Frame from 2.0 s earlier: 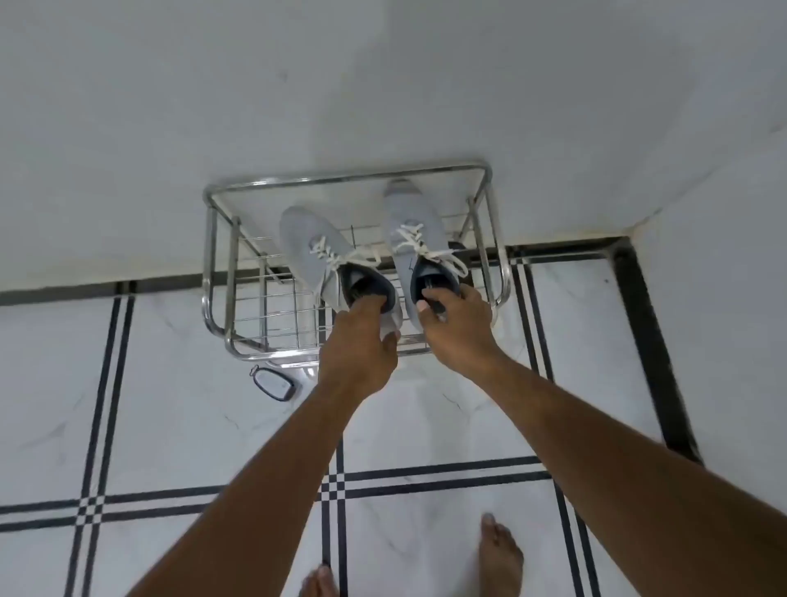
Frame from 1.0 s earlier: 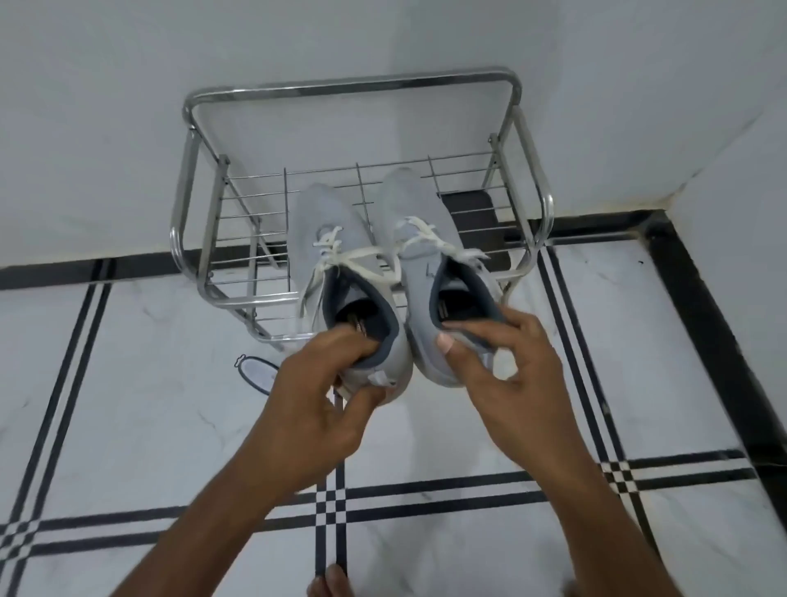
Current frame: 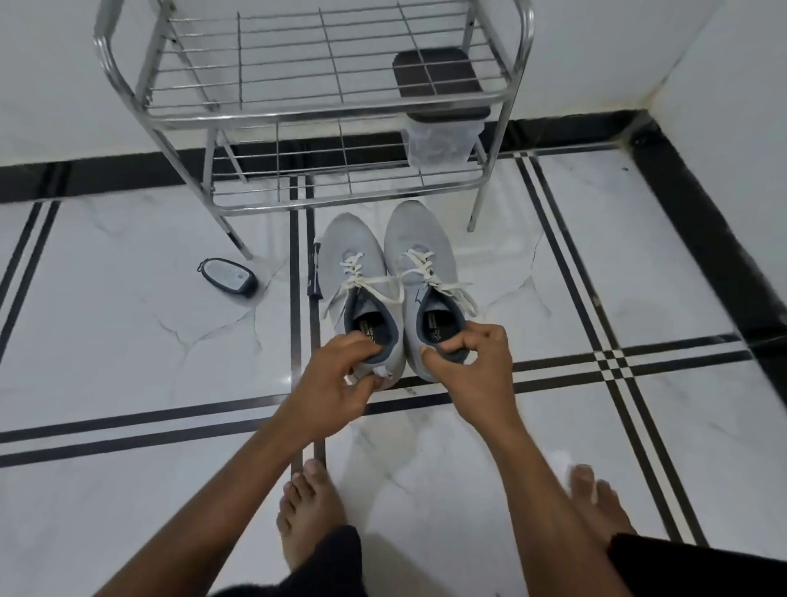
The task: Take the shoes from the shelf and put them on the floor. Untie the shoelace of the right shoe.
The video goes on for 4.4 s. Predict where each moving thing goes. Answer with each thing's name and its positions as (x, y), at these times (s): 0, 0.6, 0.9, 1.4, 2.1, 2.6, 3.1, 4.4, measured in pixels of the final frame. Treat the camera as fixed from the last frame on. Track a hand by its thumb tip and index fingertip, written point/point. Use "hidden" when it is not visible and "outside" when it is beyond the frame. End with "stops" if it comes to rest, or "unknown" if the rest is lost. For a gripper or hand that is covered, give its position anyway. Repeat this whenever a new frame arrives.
grey sneaker: (358, 293) (382, 321) (387, 304) stops
grey sneaker: (425, 288) (432, 326) (438, 318) (435, 326) (434, 324) (434, 325) (433, 328) (436, 323)
white shoelace: (429, 276) (432, 320) (430, 305) (423, 312) (427, 307) (428, 306) (429, 307) (437, 309)
left hand: (377, 376)/(382, 358) (411, 372)/(400, 360) (432, 337)/(438, 328) (374, 257)/(353, 245) (430, 323)/(422, 330) (426, 332)/(425, 327) (429, 330)/(428, 326) (360, 253)/(356, 255)
right hand: (426, 353)/(439, 353) (449, 354)/(465, 346) (456, 349)/(465, 342) (457, 348)/(462, 346) (436, 325)/(436, 322) (439, 328)/(434, 321) (439, 325)/(440, 328) (517, 255)/(517, 272)

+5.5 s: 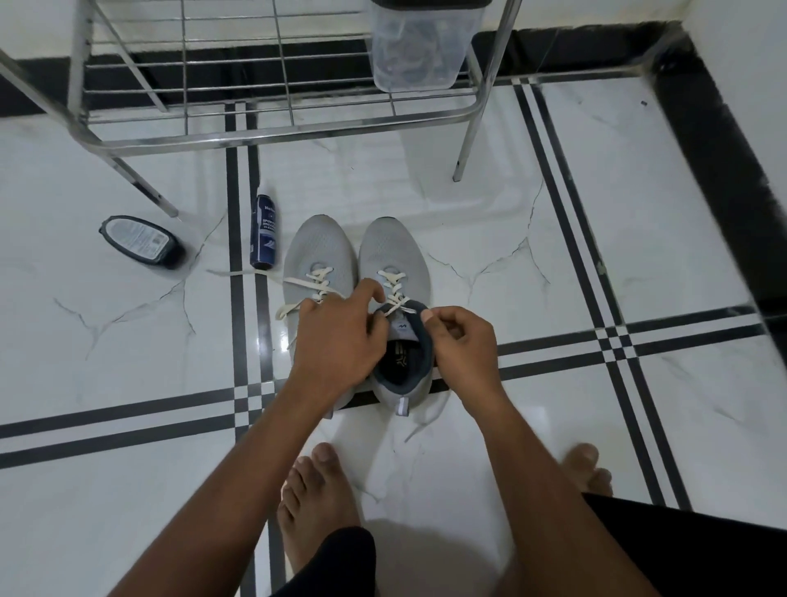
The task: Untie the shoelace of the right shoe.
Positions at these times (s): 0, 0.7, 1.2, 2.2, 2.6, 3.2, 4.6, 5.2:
grey sneaker: (397, 311) (391, 305) (400, 305) (402, 305) (399, 303) (405, 311) (427, 301) (427, 301)
white shoelace: (393, 293) (382, 278) (392, 287) (393, 294) (396, 290) (398, 288) (427, 291) (431, 286)
left hand: (379, 310)/(380, 298) (394, 311)/(383, 296) (389, 306)/(380, 281) (307, 247)/(276, 228) (408, 325)/(392, 345) (363, 240)/(344, 268) (414, 322)/(403, 317) (419, 322)/(400, 313)
right hand: (427, 310)/(423, 318) (415, 311)/(414, 315) (423, 308)/(423, 312) (430, 308)/(430, 311) (414, 299)/(404, 293) (424, 305)/(419, 307) (455, 308)/(449, 302) (511, 235)/(509, 241)

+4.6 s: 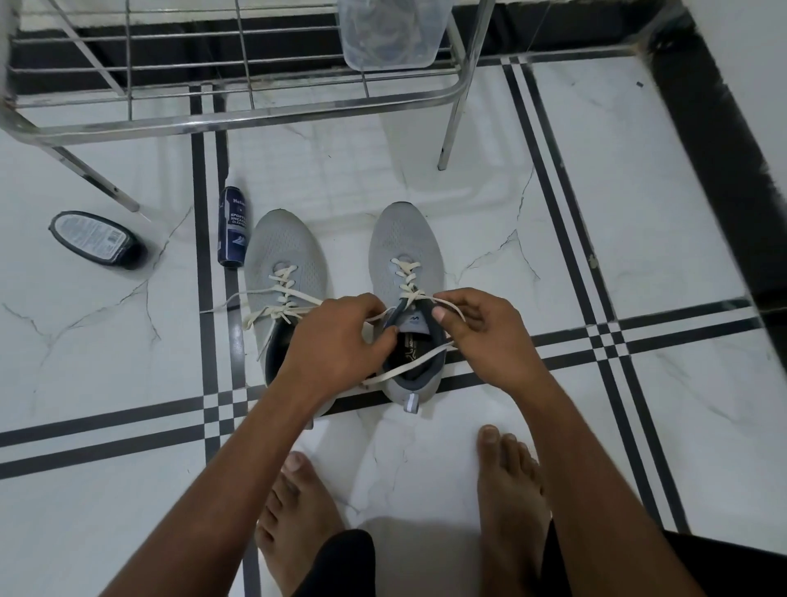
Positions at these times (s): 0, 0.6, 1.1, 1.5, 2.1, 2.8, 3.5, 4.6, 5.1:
grey sneaker: (408, 303) (408, 303) (410, 303) (405, 304) (408, 303) (407, 303) (407, 302) (411, 299) (424, 293)
white shoelace: (409, 291) (412, 287) (411, 284) (404, 283) (404, 283) (401, 282) (403, 281) (407, 275) (418, 267)
left hand: (395, 324)/(383, 319) (400, 325)/(380, 314) (404, 295)/(409, 292) (403, 285)/(399, 281) (397, 284)/(394, 267) (374, 267)/(363, 236) (410, 321)/(398, 328) (396, 309)/(398, 322) (407, 304)/(410, 313)
right hand: (440, 309)/(433, 303) (498, 231)/(496, 237) (426, 317)/(428, 322) (440, 307)/(433, 309) (439, 308)/(432, 310) (439, 309)/(433, 309) (423, 298)/(415, 280) (423, 299)/(419, 289) (421, 307)/(422, 299)

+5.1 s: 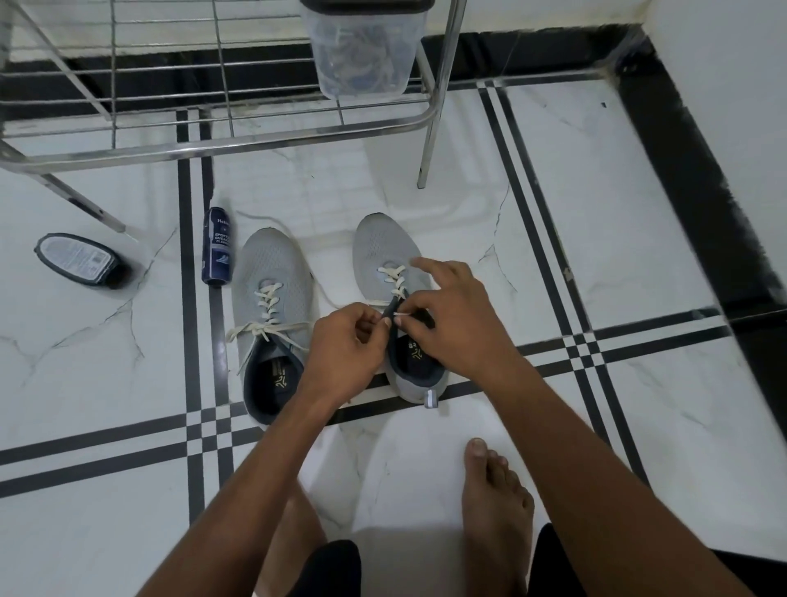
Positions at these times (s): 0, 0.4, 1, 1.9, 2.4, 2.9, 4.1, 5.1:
left hand: (384, 319)/(386, 328) (378, 320)/(379, 330) (393, 309)/(388, 307) (401, 311)/(394, 309) (410, 309)/(402, 303) (409, 307)/(396, 313) (379, 313)/(382, 317) (382, 317)/(381, 325)
right hand: (398, 321)/(399, 314) (418, 302)/(427, 257) (419, 285)/(426, 279) (429, 303)/(420, 317) (427, 305)/(420, 318) (425, 304)/(418, 316) (399, 306)/(393, 297) (396, 325)/(395, 316)

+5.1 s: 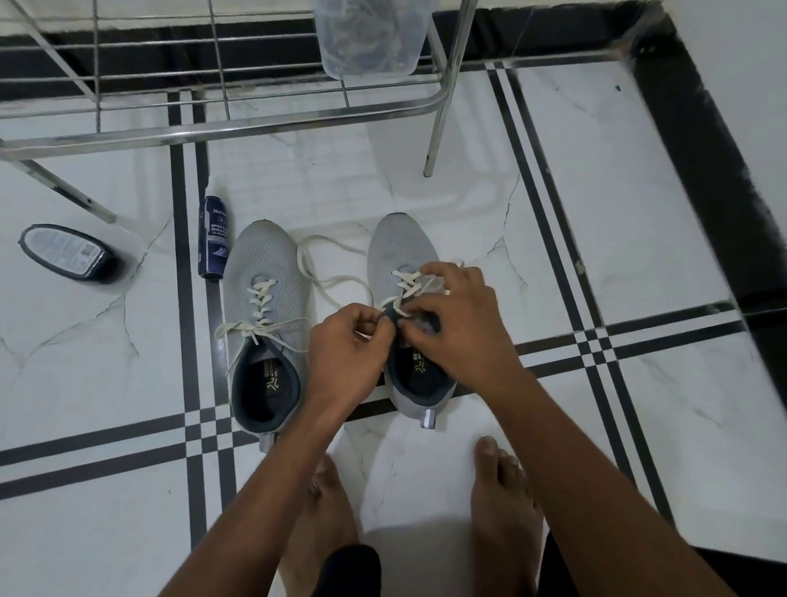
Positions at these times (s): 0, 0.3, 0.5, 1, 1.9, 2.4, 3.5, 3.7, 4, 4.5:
left hand: (390, 315)/(389, 322) (388, 317)/(388, 325) (383, 320)/(385, 327) (400, 290)/(404, 281) (389, 287)/(395, 285) (396, 281)/(387, 247) (312, 265)/(317, 255) (389, 289)/(388, 264) (411, 340)/(400, 325) (382, 320)/(390, 329)
right hand: (404, 323)/(403, 313) (422, 305)/(425, 284) (440, 288)/(440, 290) (439, 312)/(431, 312) (442, 314)/(436, 320) (440, 318)/(436, 326) (448, 322)/(445, 331) (449, 323)/(445, 333) (452, 293)/(440, 281) (474, 272)/(469, 272)

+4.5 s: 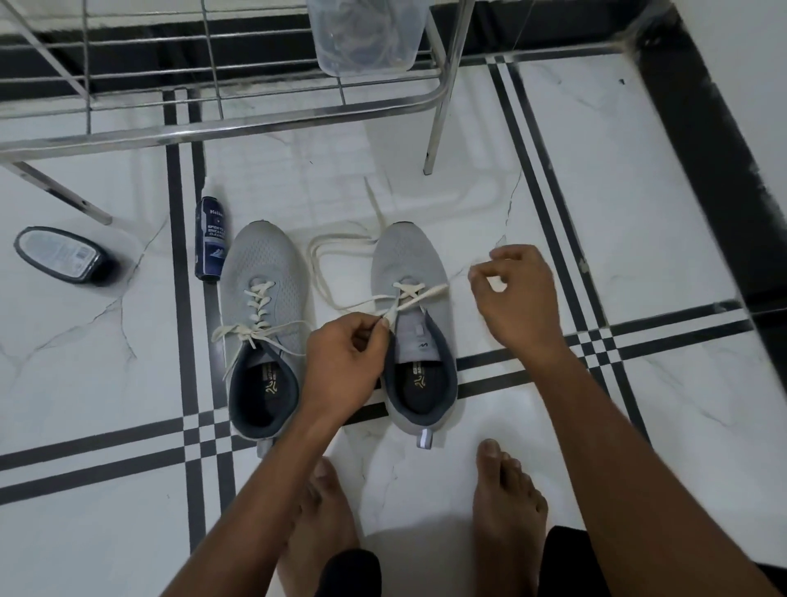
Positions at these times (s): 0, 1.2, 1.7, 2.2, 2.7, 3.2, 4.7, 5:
white shoelace: (409, 294) (414, 293) (416, 293) (415, 291) (402, 287) (412, 295) (380, 293) (385, 299)
left hand: (381, 322)/(390, 330) (386, 320)/(390, 330) (397, 285)/(399, 284) (396, 280)/(396, 281) (352, 253)/(354, 248) (392, 276)/(385, 256) (411, 351)/(399, 332) (393, 315)/(389, 332)
right hand: (475, 271)/(470, 271) (507, 272)/(523, 261) (383, 353)/(435, 314) (396, 348)/(433, 316) (397, 349)/(433, 319) (394, 351)/(429, 323) (457, 284)/(446, 271) (400, 306)/(400, 298)

